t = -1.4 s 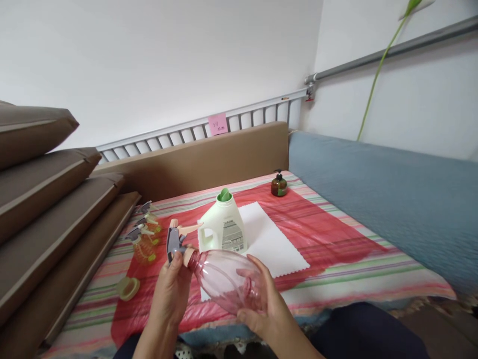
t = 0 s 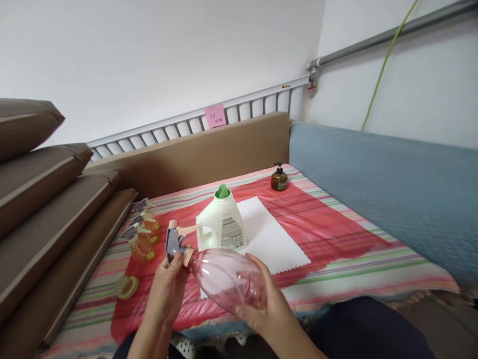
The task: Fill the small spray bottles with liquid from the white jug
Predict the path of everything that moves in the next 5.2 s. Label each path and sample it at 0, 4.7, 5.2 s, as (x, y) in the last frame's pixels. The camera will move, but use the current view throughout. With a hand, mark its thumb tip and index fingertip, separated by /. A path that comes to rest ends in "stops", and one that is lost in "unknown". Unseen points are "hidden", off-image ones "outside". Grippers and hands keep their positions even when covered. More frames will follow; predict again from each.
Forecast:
right hand: (238, 297)/(246, 258) (286, 190)/(288, 187) (276, 172)/(279, 171)

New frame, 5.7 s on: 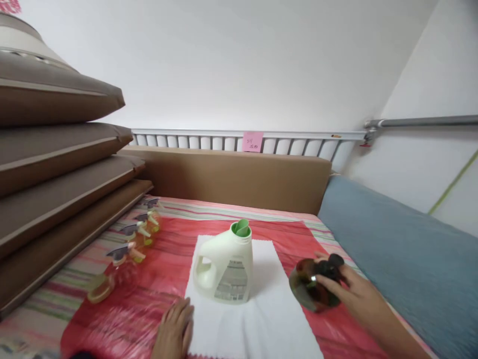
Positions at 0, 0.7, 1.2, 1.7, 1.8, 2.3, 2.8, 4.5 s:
green soap bottle: (311, 285) outside outside outside outside outside outside outside
black pump head with tube: (332, 267) outside (177, 351) (185, 358) (189, 357) (195, 345) (191, 353) (210, 262)
left hand: (189, 322)/(193, 308) outside/(222, 350) outside/(204, 331) (201, 358)/(207, 321) outside/(209, 318) (207, 358)/(206, 309) (203, 348)/(205, 321) (212, 246)/(215, 246)
right hand: (319, 274)/(314, 260) outside/(203, 354) outside outside outside outside outside outside/(314, 347)

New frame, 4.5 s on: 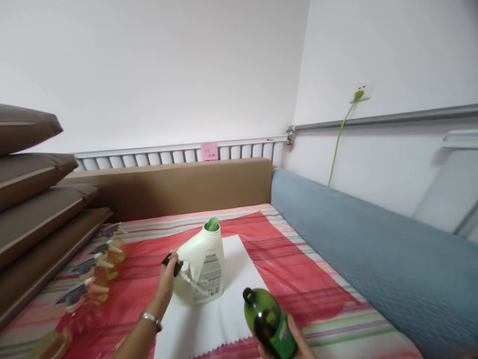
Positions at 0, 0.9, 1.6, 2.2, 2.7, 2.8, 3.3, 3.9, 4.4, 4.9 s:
green soap bottle: (269, 323) (292, 233) (289, 225) (269, 222) (256, 226) (257, 227) (258, 230) (254, 221) (234, 310) (213, 334)
black pump head with tube: (178, 268) (211, 257) (213, 258) (213, 258) (212, 259) (214, 259) (214, 260) (186, 267) (152, 281) (129, 305)
white jug with green spout: (201, 264) (229, 261) (231, 262) (233, 262) (230, 264) (231, 264) (232, 263) (206, 267) (194, 267) (194, 267)
left hand: (179, 254)/(183, 253) (214, 244)/(217, 243) (217, 245)/(220, 244) (217, 246)/(220, 241) (216, 247)/(220, 238) (217, 249)/(221, 239) (217, 250)/(221, 240) (186, 254)/(193, 246) (149, 267)/(162, 259) (127, 283)/(146, 272)
right hand: (284, 311)/(268, 305) (300, 224)/(297, 219) (288, 217)/(291, 206) (264, 227)/(263, 201) (261, 238)/(243, 210) (261, 238)/(243, 210) (260, 237)/(245, 212) (252, 211)/(260, 200) (246, 294)/(231, 303) (227, 312)/(214, 317)

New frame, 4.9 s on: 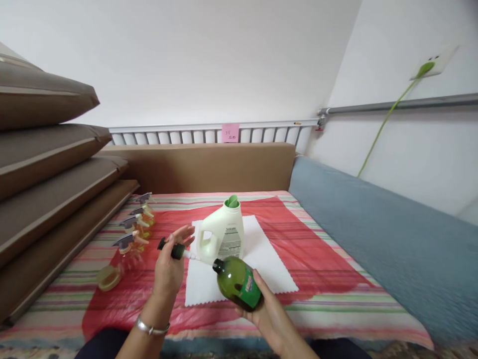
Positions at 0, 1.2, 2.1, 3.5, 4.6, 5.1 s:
green soap bottle: (240, 283) (215, 297) (215, 304) (212, 310) (209, 315) (207, 308)
black pump head with tube: (176, 250) (180, 268) (186, 271) (184, 267) (179, 269) (178, 267)
left hand: (173, 235)/(187, 229) (180, 248)/(190, 269) (190, 253)/(198, 273) (188, 251)/(196, 271) (183, 251)/(192, 273) (182, 248)/(190, 269)
right hand: (253, 269)/(239, 272) (238, 299)/(216, 293) (244, 282)/(207, 292) (236, 293)/(205, 310) (235, 295)/(194, 339) (233, 290)/(196, 326)

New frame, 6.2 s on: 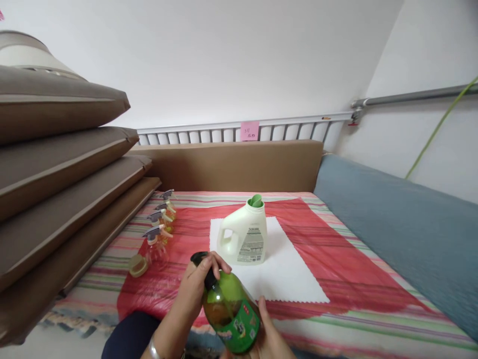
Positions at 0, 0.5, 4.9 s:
green soap bottle: (231, 312) (230, 319) (194, 238)
black pump head with tube: (205, 268) (206, 273) (189, 222)
right hand: (257, 294)/(219, 320) (250, 293)/(221, 304) unknown

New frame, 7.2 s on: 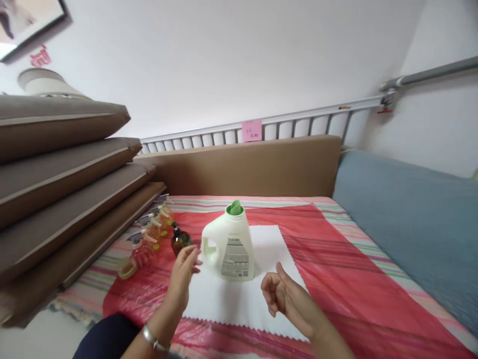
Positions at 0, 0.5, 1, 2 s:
green soap bottle: (181, 243) (188, 263) (198, 290) (205, 299)
black pump head with tube: (176, 228) (183, 247) (193, 272) (219, 293)
right hand: (275, 262)/(264, 288) (255, 288)/(246, 301) unknown

